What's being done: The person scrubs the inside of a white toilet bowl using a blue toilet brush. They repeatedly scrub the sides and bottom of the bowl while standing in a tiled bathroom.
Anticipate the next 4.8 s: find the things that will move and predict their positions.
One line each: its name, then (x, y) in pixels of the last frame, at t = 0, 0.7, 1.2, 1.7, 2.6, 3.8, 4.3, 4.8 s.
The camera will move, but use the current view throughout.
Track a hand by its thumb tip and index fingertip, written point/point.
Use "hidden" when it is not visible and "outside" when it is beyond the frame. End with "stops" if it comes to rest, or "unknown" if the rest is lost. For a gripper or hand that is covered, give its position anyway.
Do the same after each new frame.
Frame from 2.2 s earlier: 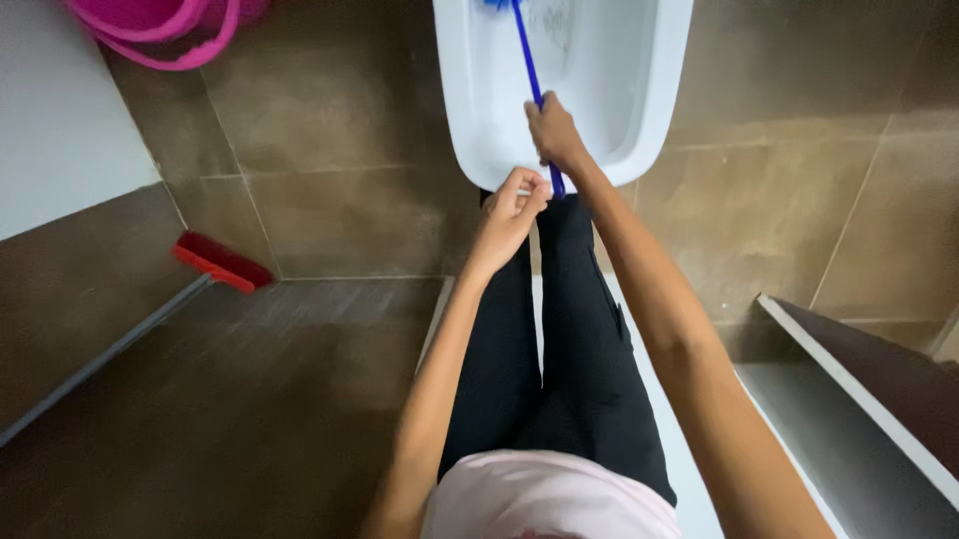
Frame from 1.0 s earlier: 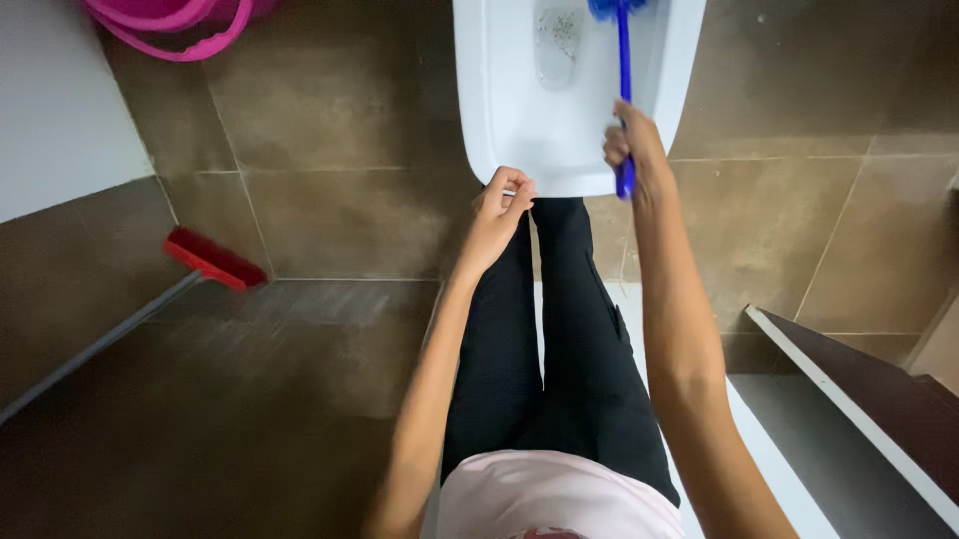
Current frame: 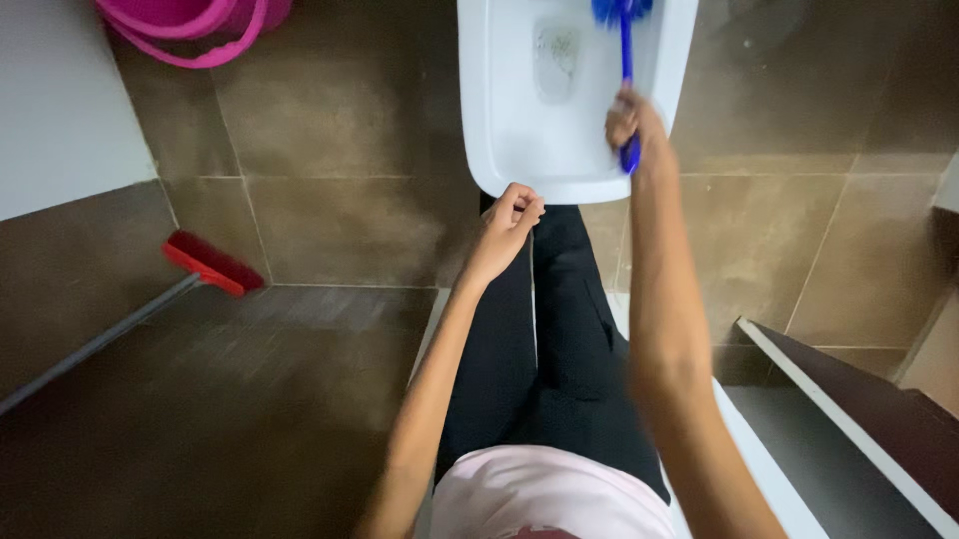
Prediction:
blue toilet brush: (626, 72) (632, 134) (635, 129) (566, 206) (558, 183) (569, 150) (560, 91) (562, 77)
left hand: (541, 201)/(536, 203) (543, 191)/(540, 193) (547, 195)/(541, 197) (558, 198)/(552, 197) (535, 187)/(532, 186) (532, 183)/(527, 185) (548, 181)/(543, 185) (542, 181)/(536, 183)
right hand: (625, 85)/(631, 106) (628, 160)/(636, 178) (638, 162)/(631, 172) (574, 236)/(558, 232) (573, 215)/(567, 192) (586, 185)/(578, 150) (569, 137)/(561, 94) (581, 119)/(566, 69)

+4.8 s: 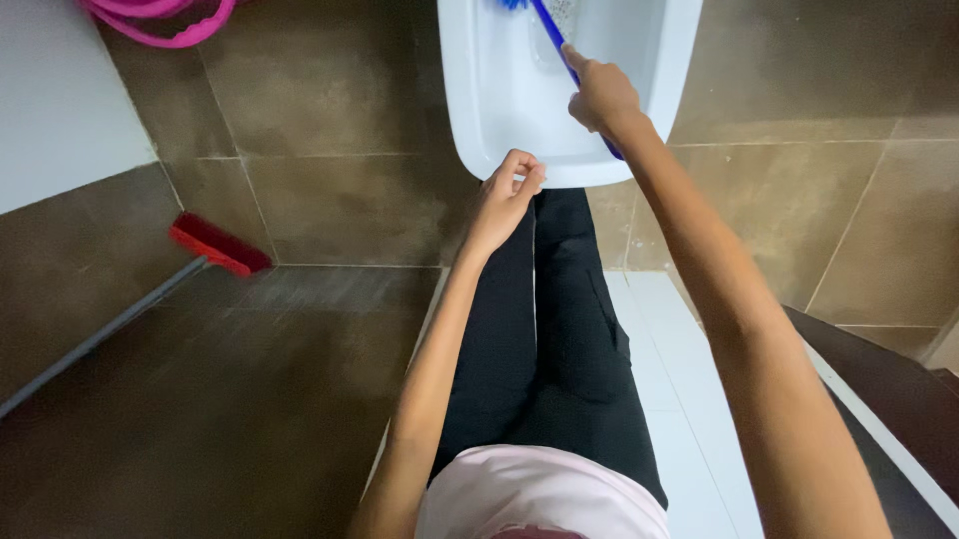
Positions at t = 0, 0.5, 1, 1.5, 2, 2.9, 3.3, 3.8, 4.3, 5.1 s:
blue toilet brush: (563, 51) (568, 115) (615, 151) (608, 72) (592, 59) (561, 59) (604, 176) (604, 56) (552, 69) (644, 34)
left hand: (541, 167)/(536, 169) (542, 170)/(538, 169) (536, 167)/(532, 170) (525, 169)/(521, 170) (521, 169)/(517, 170) (519, 168)/(516, 171) (533, 171)/(530, 174) (530, 170)/(525, 172) (520, 177)/(515, 177) (523, 175)/(518, 178)
right hand: (585, 97)/(568, 41) (608, 157)/(573, 114) (639, 182)/(628, 155) (603, 91)/(613, 66) (590, 71)/(594, 50) (558, 80)/(564, 48) (639, 205)/(621, 179) (610, 80)/(610, 49) (557, 101)/(557, 64) (677, 88)/(657, 45)

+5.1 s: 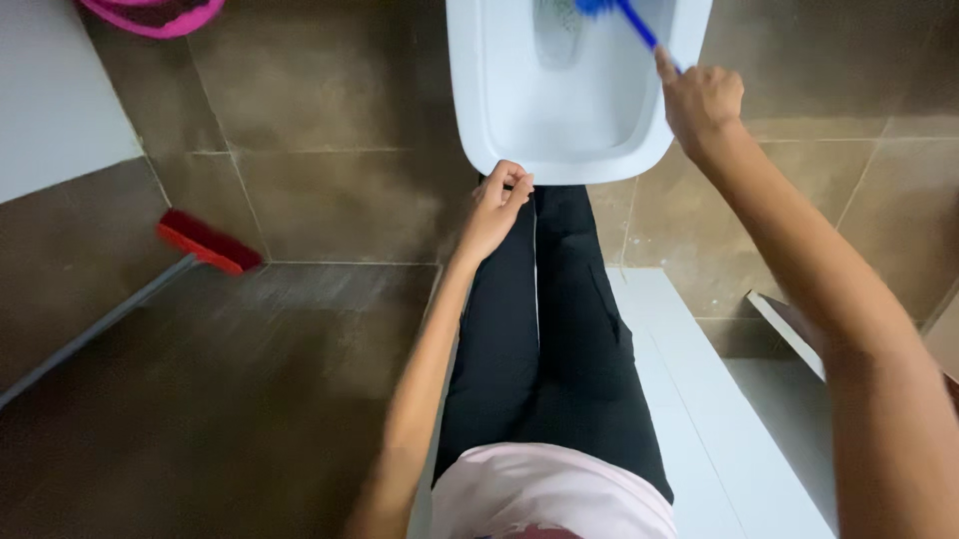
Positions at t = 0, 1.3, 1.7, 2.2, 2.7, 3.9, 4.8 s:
blue toilet brush: (649, 40) (618, 204) (656, 213) (701, 204) (657, 190) (587, 158) (584, 92)
left hand: (530, 179)/(525, 181) (487, 281)/(493, 274) (509, 307)/(516, 293) (564, 265)/(561, 248) (557, 250)/(553, 236) (495, 171)/(493, 171) (502, 118)/(501, 128)
right hand: (682, 94)/(661, 52) (606, 234)/(608, 200) (665, 246)/(651, 206) (711, 240)/(698, 199) (653, 221)/(649, 199) (587, 198)/(592, 185) (614, 147)/(611, 116)

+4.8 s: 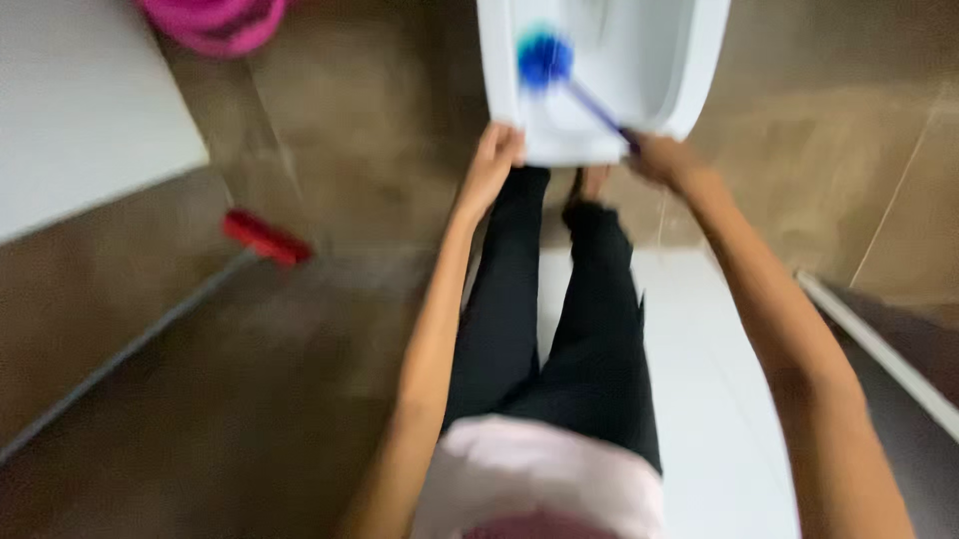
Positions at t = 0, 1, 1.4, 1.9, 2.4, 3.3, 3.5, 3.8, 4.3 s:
blue toilet brush: (596, 109) (571, 118) (565, 128) (595, 185) (578, 48) (622, 62) (568, 61) (594, 134) (653, 77)
left hand: (520, 140)/(520, 148) (522, 159)/(522, 162) (529, 152)/(529, 156) (530, 147)/(531, 149) (532, 141)/(531, 144) (524, 152)/(524, 155) (525, 149)/(525, 153) (531, 120)/(535, 125) (516, 136)/(519, 141)
right hand: (626, 159)/(623, 129) (590, 176)/(591, 130) (586, 181)/(584, 135) (628, 228)/(614, 187) (579, 96)/(590, 65) (605, 104)/(621, 73) (568, 106)/(581, 66) (607, 171)/(609, 138) (680, 135)/(664, 90)

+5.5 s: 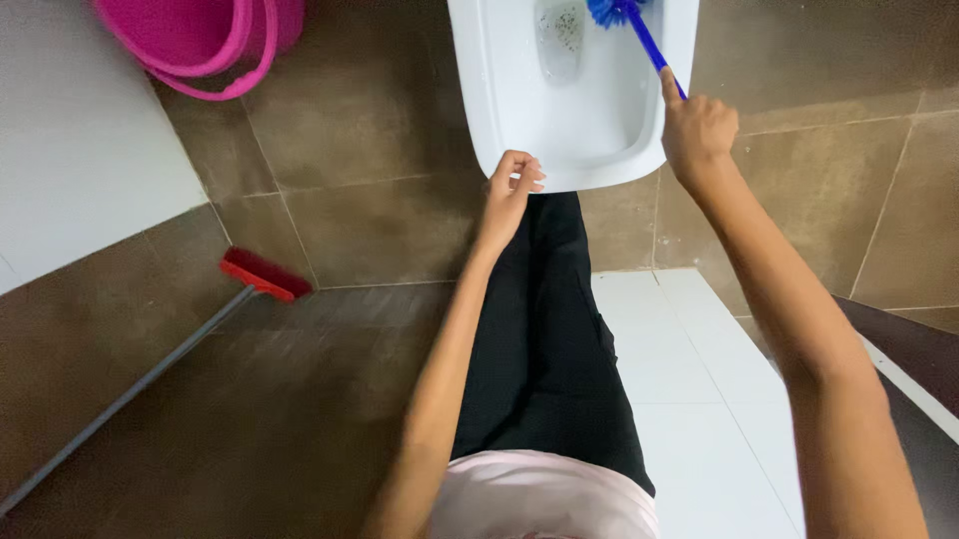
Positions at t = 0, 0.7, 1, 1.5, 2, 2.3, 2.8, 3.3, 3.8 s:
blue toilet brush: (659, 63) (576, 175) (618, 182) (639, 137) (648, 157) (649, 164) (657, 170) (546, 102) (593, 165)
right hand: (684, 116)/(673, 74) (599, 211)/(591, 186) (645, 224)/(630, 193) (656, 181)/(648, 144) (672, 200)/(667, 171) (675, 199)/(667, 171) (673, 213)/(663, 182) (552, 151)/(552, 105) (623, 217)/(602, 170)

